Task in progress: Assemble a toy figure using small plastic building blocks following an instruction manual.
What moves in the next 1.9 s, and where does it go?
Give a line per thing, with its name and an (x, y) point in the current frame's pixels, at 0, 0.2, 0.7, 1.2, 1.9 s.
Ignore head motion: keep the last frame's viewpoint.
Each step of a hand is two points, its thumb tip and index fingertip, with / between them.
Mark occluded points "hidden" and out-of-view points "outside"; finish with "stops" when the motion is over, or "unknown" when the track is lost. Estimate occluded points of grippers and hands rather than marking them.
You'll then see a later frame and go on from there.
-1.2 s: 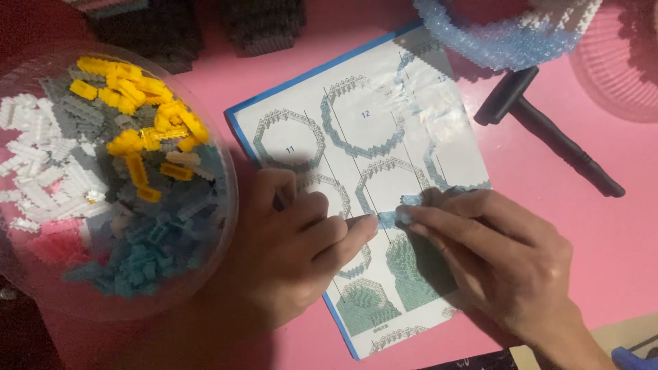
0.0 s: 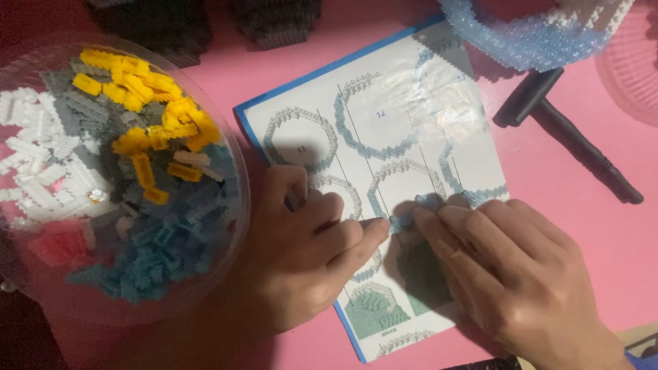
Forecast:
left hand: (369, 233)/(385, 225) (374, 230)/(386, 222) (383, 230)/(392, 223) (382, 228)/(403, 226) (397, 241)/(421, 211)
right hand: (437, 250)/(428, 226) (420, 256)/(419, 238) (423, 250)/(420, 225) (418, 254)/(407, 208) (433, 253)/(409, 217)

